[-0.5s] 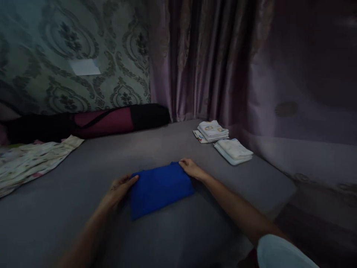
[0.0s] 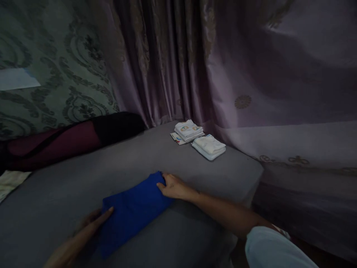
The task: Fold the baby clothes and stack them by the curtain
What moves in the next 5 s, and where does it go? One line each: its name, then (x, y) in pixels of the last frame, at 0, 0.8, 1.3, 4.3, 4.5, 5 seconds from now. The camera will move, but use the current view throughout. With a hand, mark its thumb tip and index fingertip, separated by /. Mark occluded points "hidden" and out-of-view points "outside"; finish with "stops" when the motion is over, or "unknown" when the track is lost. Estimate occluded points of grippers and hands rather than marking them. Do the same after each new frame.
folded blue garment: (136, 211) (205, 140) (208, 144) hidden hidden (89, 200)
white patterned baby shirt: outside outside outside outside outside (28, 202)
left hand: (115, 209)/(111, 212) (193, 140)/(190, 140) (195, 151)/(194, 150) outside outside outside
right hand: (157, 185)/(159, 183) (221, 126)/(218, 128) (218, 138)/(219, 141) (130, 224)/(124, 210) (128, 225)/(124, 211) (124, 227)/(122, 213)

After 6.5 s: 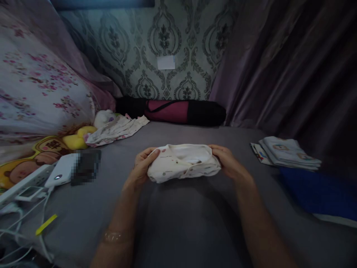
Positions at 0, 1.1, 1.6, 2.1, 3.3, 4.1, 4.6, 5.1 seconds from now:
white patterned baby shirt: (184, 164) (190, 175) (190, 175) (189, 175) (189, 177) (195, 140) (196, 169) (199, 155)
left hand: (159, 151)/(160, 151) (157, 159)/(155, 155) (96, 167)/(85, 165) (118, 158)/(113, 157) (167, 155)/(164, 157) (162, 98)/(159, 101) (167, 125)/(162, 122) (168, 129)/(163, 124)
right hand: (207, 151)/(201, 150) (204, 164)/(207, 166) (202, 166)/(205, 169) (199, 161)/(199, 159) (207, 159)/(205, 161) (253, 104)/(248, 105) (248, 131)/(241, 128) (247, 137)/(239, 135)

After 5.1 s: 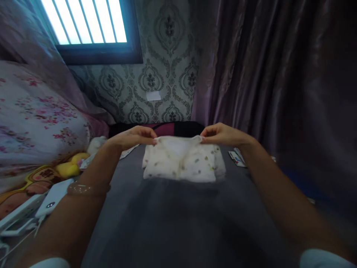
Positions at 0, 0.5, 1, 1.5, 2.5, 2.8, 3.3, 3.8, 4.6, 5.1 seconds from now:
white patterned baby shirt: (181, 161) (182, 152) (182, 154) (183, 149) (185, 158) (189, 165) (180, 168) (178, 188) (178, 179) (179, 182)
left hand: (156, 142)/(153, 140) (164, 138)/(162, 137) (165, 133)/(161, 133) (167, 129)/(165, 129) (156, 135)/(157, 135) (157, 134)/(159, 134) (142, 146)/(147, 137) (161, 157)/(161, 160) (164, 154)/(164, 156) (169, 156)/(169, 158)
right hand: (203, 142)/(202, 142) (200, 138)/(199, 138) (200, 132)/(200, 133) (207, 127)/(204, 127) (208, 127)/(204, 121) (211, 122)/(206, 118) (218, 140)/(210, 136) (196, 155)/(194, 156) (193, 156)/(192, 156) (190, 156)/(189, 157)

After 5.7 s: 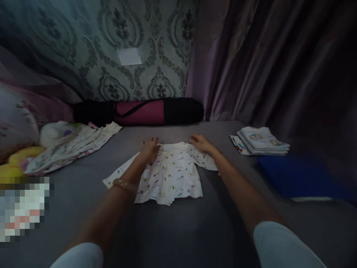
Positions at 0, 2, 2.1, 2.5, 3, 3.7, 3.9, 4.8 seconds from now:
white patterned baby shirt: (172, 173) (172, 173) (172, 173) (179, 173) (178, 172) (180, 172) (177, 171) (169, 169)
left hand: (159, 147)/(159, 143) (211, 197)/(209, 200) (208, 194)/(207, 199) (182, 150)/(182, 151) (184, 143)/(182, 144) (184, 143)/(180, 143) (185, 143)/(182, 142) (197, 158)/(196, 150)
right hand: (192, 141)/(190, 139) (232, 161)/(226, 159) (232, 159)/(227, 155) (231, 156)/(230, 155) (231, 151)/(231, 151) (235, 155)/(236, 154) (237, 154)/(240, 153) (206, 193)/(209, 201)

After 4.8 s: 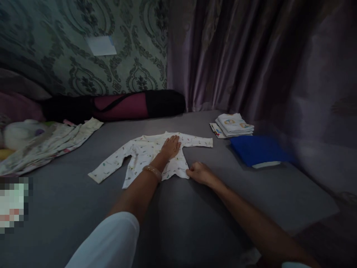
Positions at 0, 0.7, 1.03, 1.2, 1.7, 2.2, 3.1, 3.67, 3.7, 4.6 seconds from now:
left hand: (180, 144)/(180, 138) (178, 140)/(177, 134) (115, 153)/(114, 151) unknown
right hand: (188, 172)/(191, 178) (172, 175)/(175, 162) (168, 163)/(172, 166) (157, 150)/(158, 155) (143, 139)/(145, 139) (139, 141)/(139, 139) (131, 148)/(132, 141) (132, 142)/(134, 136) (134, 141)/(135, 135) (183, 168)/(187, 169)

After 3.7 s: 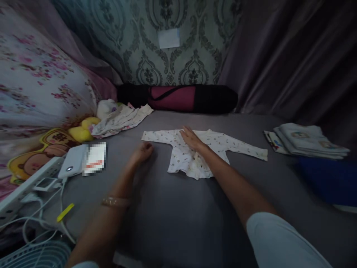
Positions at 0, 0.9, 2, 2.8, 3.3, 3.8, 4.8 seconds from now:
left hand: (153, 147)/(152, 149) (175, 167)/(171, 169) (166, 164)/(167, 161) (186, 173)/(187, 160) (188, 177)/(192, 171) (192, 172)/(192, 173) (185, 167)/(187, 165)
right hand: (181, 132)/(182, 127) (228, 174)/(231, 176) (233, 176)/(227, 170) (208, 187)/(202, 171) (214, 187)/(208, 185) (212, 179)/(203, 173) (208, 188)/(197, 178)

